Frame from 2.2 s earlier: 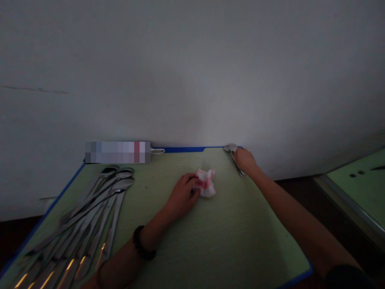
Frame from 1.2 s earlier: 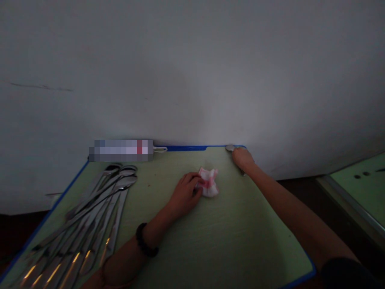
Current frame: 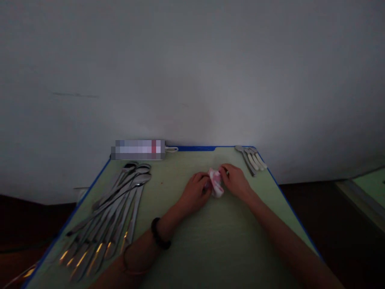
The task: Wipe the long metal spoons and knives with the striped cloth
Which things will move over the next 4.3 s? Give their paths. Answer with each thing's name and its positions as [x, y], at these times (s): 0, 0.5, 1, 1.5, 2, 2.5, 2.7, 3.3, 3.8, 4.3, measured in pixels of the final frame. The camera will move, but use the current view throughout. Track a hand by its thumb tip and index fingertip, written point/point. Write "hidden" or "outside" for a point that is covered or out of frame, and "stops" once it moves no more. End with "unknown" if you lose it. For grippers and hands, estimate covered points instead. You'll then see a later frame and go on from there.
pink and white striped cloth: [216, 182] [197, 178] [196, 179] [197, 180] [199, 179] [201, 179] [201, 176] [198, 179] [208, 166] [203, 161]
long metal spoon: [113, 200] [113, 200] [110, 202] [118, 204] [158, 193] [161, 197] [166, 196] [162, 193] [163, 189] [164, 189]
left hand: [210, 189]/[214, 186] [176, 184]/[177, 184] [135, 191]/[130, 185] [132, 198]/[132, 196] [174, 190]/[177, 189] [177, 193]/[176, 197] [185, 191]/[180, 195] [177, 186]/[174, 189] [177, 182]/[174, 184] [174, 186]/[174, 188]
right hand: [222, 170]/[220, 172] [204, 165]/[207, 172] [203, 167]/[207, 174] [203, 167]/[207, 174] [204, 167]/[209, 175] [205, 165]/[208, 172] [205, 165]/[204, 165] [203, 168]/[203, 168] [220, 157]/[218, 160] [207, 167]/[211, 157]

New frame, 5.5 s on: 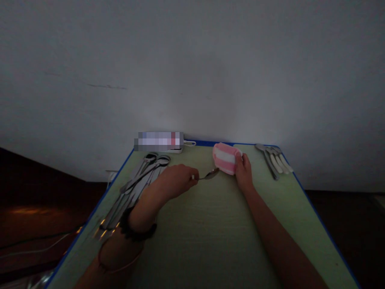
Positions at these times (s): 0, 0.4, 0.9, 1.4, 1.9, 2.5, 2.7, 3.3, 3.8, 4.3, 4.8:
pink and white striped cloth: [226, 158] [231, 155] [224, 166] [218, 164] [226, 159] stops
long metal spoon: [186, 181] [189, 180] [206, 183] [209, 189] [217, 182] stops
left hand: [197, 181]/[197, 182] [197, 176]/[194, 176] [212, 177]/[208, 176] [217, 181]/[214, 177] [219, 185]/[219, 186] [216, 183]/[218, 185] [216, 183]/[218, 187] [216, 184]/[218, 186] stops
right hand: [239, 155]/[234, 158] [244, 153]/[239, 157] [236, 158]/[229, 163] [221, 163]/[218, 159] [232, 153]/[228, 150] [231, 158]/[222, 155] [228, 162]/[225, 160] [226, 160]/[227, 158] [227, 156]/[224, 158] [225, 158]/[223, 156] [225, 161]/[223, 157]

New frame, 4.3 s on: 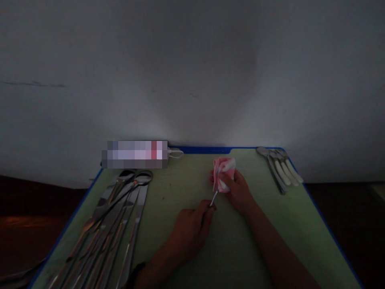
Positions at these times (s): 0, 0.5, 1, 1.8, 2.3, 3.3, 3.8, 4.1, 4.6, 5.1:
right hand: [221, 174]/[219, 169] [221, 177]/[218, 170] [219, 179]/[219, 171] [222, 176]/[221, 173] [221, 175]/[220, 174] [221, 176]/[220, 174] [230, 172]/[222, 173] [242, 165]/[229, 165] [227, 171]/[221, 175] [227, 169]/[219, 168]

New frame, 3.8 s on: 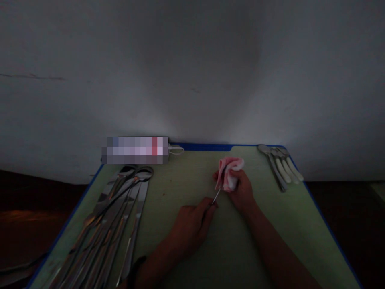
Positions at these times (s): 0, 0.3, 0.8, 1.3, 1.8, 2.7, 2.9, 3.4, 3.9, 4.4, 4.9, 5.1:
pink and white striped cloth: [229, 173] [232, 170] [229, 171] [229, 170] [223, 172] [223, 172] [222, 173] [227, 174] [231, 170] [224, 177] [221, 183] [221, 185]
long metal spoon: [214, 201] [210, 197] [213, 200] [214, 199] [212, 199] [212, 201] [211, 200] [214, 201] [216, 199] [218, 185] [219, 193] [220, 196]
left hand: [213, 208]/[216, 209] [210, 202]/[214, 203] [214, 205]/[217, 201] [214, 206]/[218, 204] [212, 204]/[216, 201] [214, 205]/[216, 202] [213, 204]/[214, 201] [215, 206]/[217, 203] [215, 206]/[217, 209] [215, 204]/[212, 212] [219, 213]/[214, 219] [219, 214]/[213, 224]
right hand: [231, 170]/[222, 170] [243, 163]/[229, 162] [228, 168]/[221, 172] [228, 166]/[219, 166] [231, 168]/[225, 171] [226, 169]/[223, 172] [221, 176]/[220, 171] [234, 165]/[228, 175] [242, 161]/[234, 166] [231, 171]/[224, 181] [228, 178]/[219, 187] [227, 178]/[219, 187]

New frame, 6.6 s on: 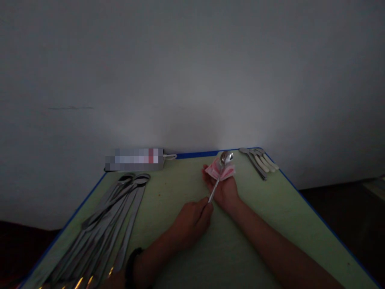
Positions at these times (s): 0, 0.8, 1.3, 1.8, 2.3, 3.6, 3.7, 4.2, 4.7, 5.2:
pink and white striped cloth: [220, 169] [211, 176] [220, 172] [223, 172] [221, 173] [225, 169] [229, 168] [231, 171] [223, 170] [219, 174]
long metal spoon: [214, 191] [211, 201] [208, 195] [211, 197] [210, 196] [209, 194] [211, 194] [212, 196] [211, 196] [210, 197]
left hand: [213, 204]/[210, 220] [215, 211]/[208, 225] [212, 201]/[216, 197] stops
right hand: [224, 165]/[215, 164] [212, 169]/[211, 172] [220, 169]/[220, 160] [223, 162]/[219, 165] [221, 165]/[217, 166] [232, 156]/[219, 161] [236, 155]/[222, 160] [241, 153]/[224, 160] [226, 160]/[223, 169] [219, 164]/[218, 172]

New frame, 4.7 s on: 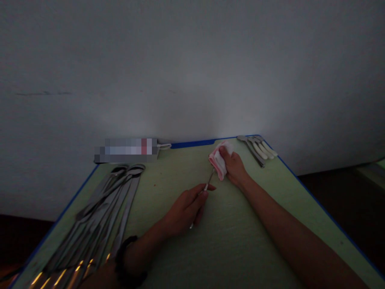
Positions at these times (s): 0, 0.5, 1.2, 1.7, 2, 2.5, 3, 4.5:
pink and white striped cloth: [220, 159] [215, 163] [219, 158] [211, 166] [207, 166] [218, 158] [217, 155] [220, 155]
long metal spoon: [207, 185] [205, 186] [206, 184] [202, 185] [202, 183] [205, 184] [203, 180] [215, 178]
left hand: [208, 192]/[215, 189] [206, 192]/[213, 188] [207, 190]/[212, 192] [205, 188]/[210, 193] [205, 187]/[208, 194] [207, 189]/[213, 194] [204, 185]/[212, 189] [218, 212]/[220, 218]
right hand: [222, 148]/[219, 158] [214, 152]/[214, 161] [223, 146]/[221, 159] [218, 153]/[207, 165] [213, 155]/[203, 166] [226, 147]/[216, 160] [221, 146]/[217, 149] [219, 150]/[217, 148]

